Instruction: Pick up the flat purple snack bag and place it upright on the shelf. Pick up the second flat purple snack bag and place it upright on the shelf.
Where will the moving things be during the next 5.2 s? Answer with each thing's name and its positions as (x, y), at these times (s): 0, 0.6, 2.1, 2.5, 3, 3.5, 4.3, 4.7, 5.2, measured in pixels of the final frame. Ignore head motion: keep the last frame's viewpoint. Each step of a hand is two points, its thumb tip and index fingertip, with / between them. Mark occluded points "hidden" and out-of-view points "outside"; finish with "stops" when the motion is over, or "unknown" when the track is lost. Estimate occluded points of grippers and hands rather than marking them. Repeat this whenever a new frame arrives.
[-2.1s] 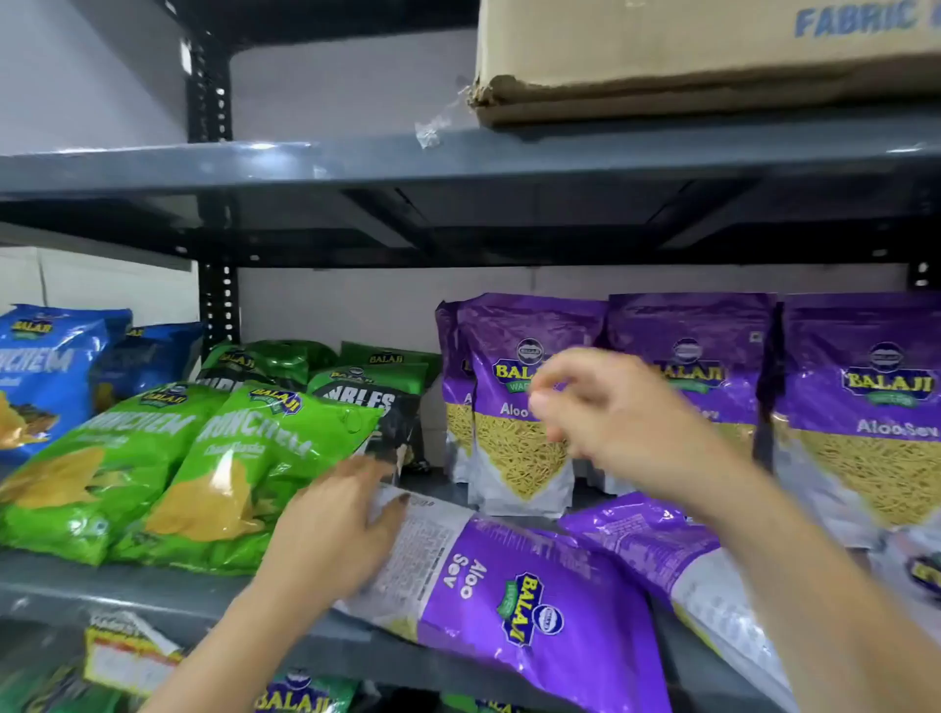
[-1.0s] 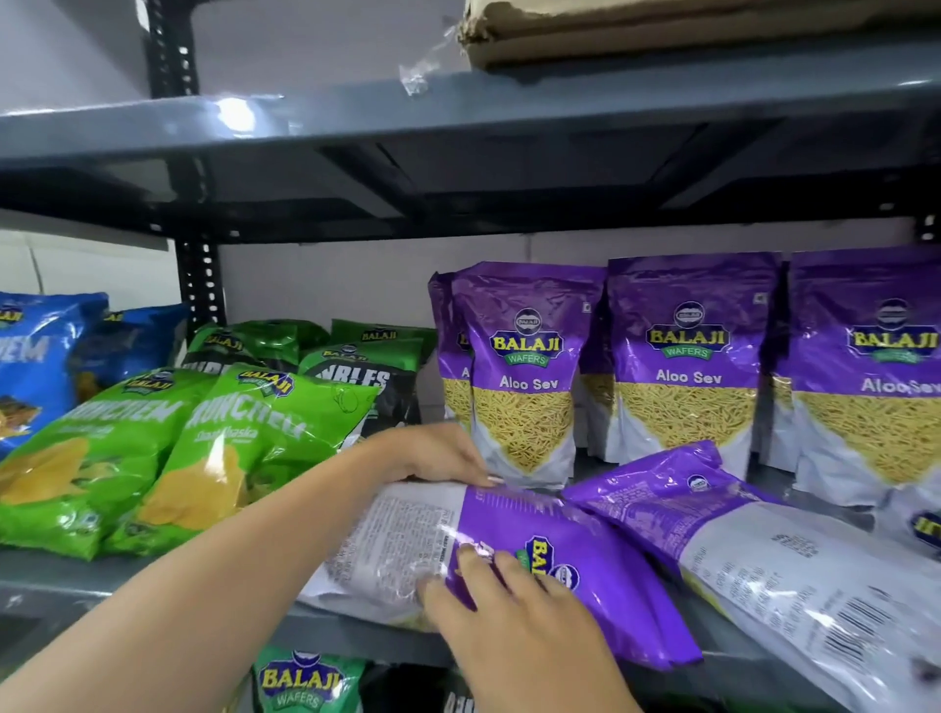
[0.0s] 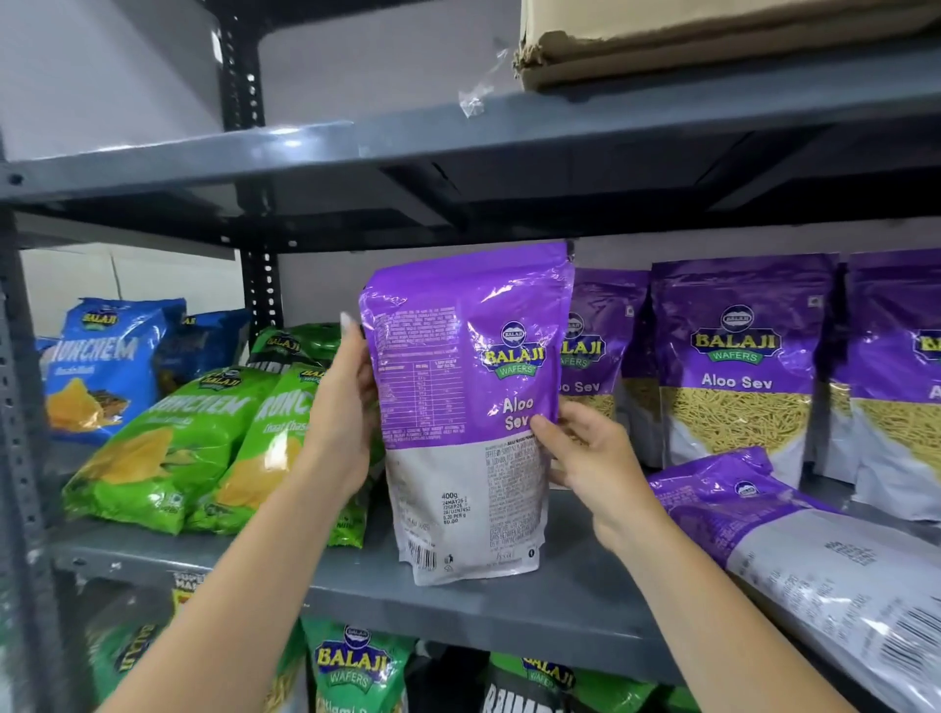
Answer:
purple Aloo Sev snack bag: (468, 415) (474, 409) (504, 403) (496, 407) stops
purple Aloo Sev snack bag: (809, 566) (809, 566) (809, 566) (809, 566) (850, 584) (798, 446) (779, 411) (756, 412) (789, 420)
left hand: (364, 318)/(414, 340) (419, 361)/(390, 333) (466, 438)/(471, 423) (549, 469)/(549, 476) (782, 542)/(742, 548) (725, 404)/(748, 380) (710, 326)/(690, 336) (779, 447)/(735, 377) (772, 466)/(747, 416)
right hand: (530, 420)/(525, 408) (547, 401)/(520, 410) (526, 445)/(557, 425) (687, 413)/(699, 366) (821, 501)/(835, 515) (841, 451)/(869, 412) (880, 383)/(852, 367) (888, 384)/(788, 405) (834, 449)/(829, 438)

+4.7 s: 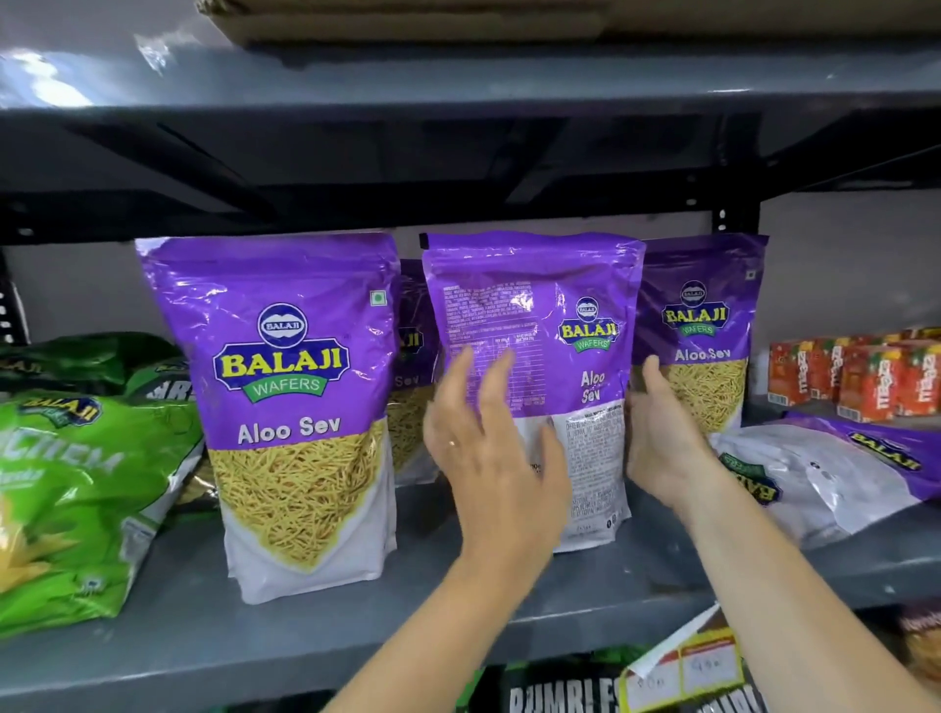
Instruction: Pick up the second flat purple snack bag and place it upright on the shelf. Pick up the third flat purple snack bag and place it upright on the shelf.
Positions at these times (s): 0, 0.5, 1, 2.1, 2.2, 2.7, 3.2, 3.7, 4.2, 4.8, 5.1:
purple Aloo Sev snack bag: (826, 475) (826, 475) (826, 475) (850, 465) (831, 484) (835, 495) (773, 383) (743, 387) (761, 373) (807, 378) (802, 389)
left hand: (548, 421)/(505, 361) (547, 439)/(528, 395) (486, 400)/(498, 393) (718, 434)/(744, 412) (727, 412)/(746, 402) (782, 431)/(749, 421) (729, 397)/(697, 351) (669, 366)/(669, 363) (681, 339)/(685, 340) (732, 399)/(724, 360) (772, 341)/(767, 355)
right hand: (635, 353)/(572, 379) (599, 414)/(595, 405) (597, 422)/(623, 384) (770, 491)/(789, 462) (777, 499)/(785, 476) (896, 472)/(886, 473) (831, 424)/(863, 378) (821, 382)/(811, 383) (855, 377)/(827, 374) (830, 390)/(825, 396) (804, 425)/(776, 373)

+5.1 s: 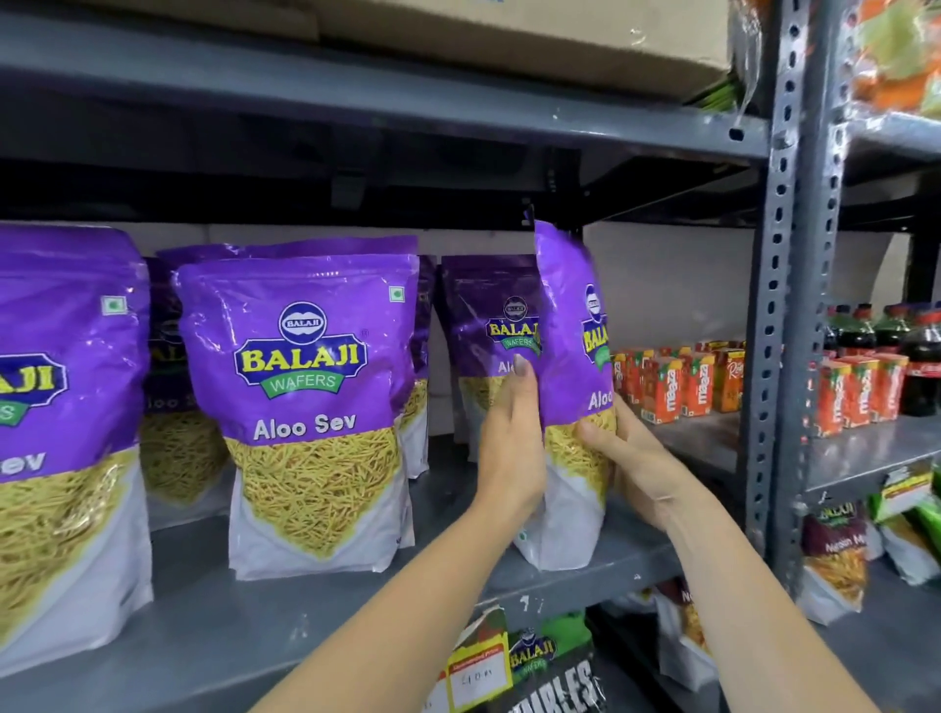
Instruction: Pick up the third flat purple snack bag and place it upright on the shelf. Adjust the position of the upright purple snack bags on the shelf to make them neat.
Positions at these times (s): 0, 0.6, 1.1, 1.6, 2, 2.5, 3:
purple Aloo Sev snack bag: (40, 444) (40, 444) (40, 444) (40, 444) (40, 444) (40, 444) (68, 442)
purple Aloo Sev snack bag: (306, 416) (306, 416) (306, 416) (311, 414) (352, 407) (357, 399) (343, 404)
purple Aloo Sev snack bag: (570, 400) (540, 384) (561, 378) (551, 380) stops
left hand: (527, 357)/(549, 368) (518, 373)/(504, 376) (524, 391)/(483, 348) (287, 422)/(216, 410) (343, 422)/(264, 410) (344, 456)/(255, 400) outside
right hand: (567, 434)/(566, 384) (546, 499)/(570, 397) (552, 471)/(599, 358) (308, 504)/(352, 405) (359, 486)/(385, 402) (373, 487)/(409, 406) (41, 534)/(180, 427)

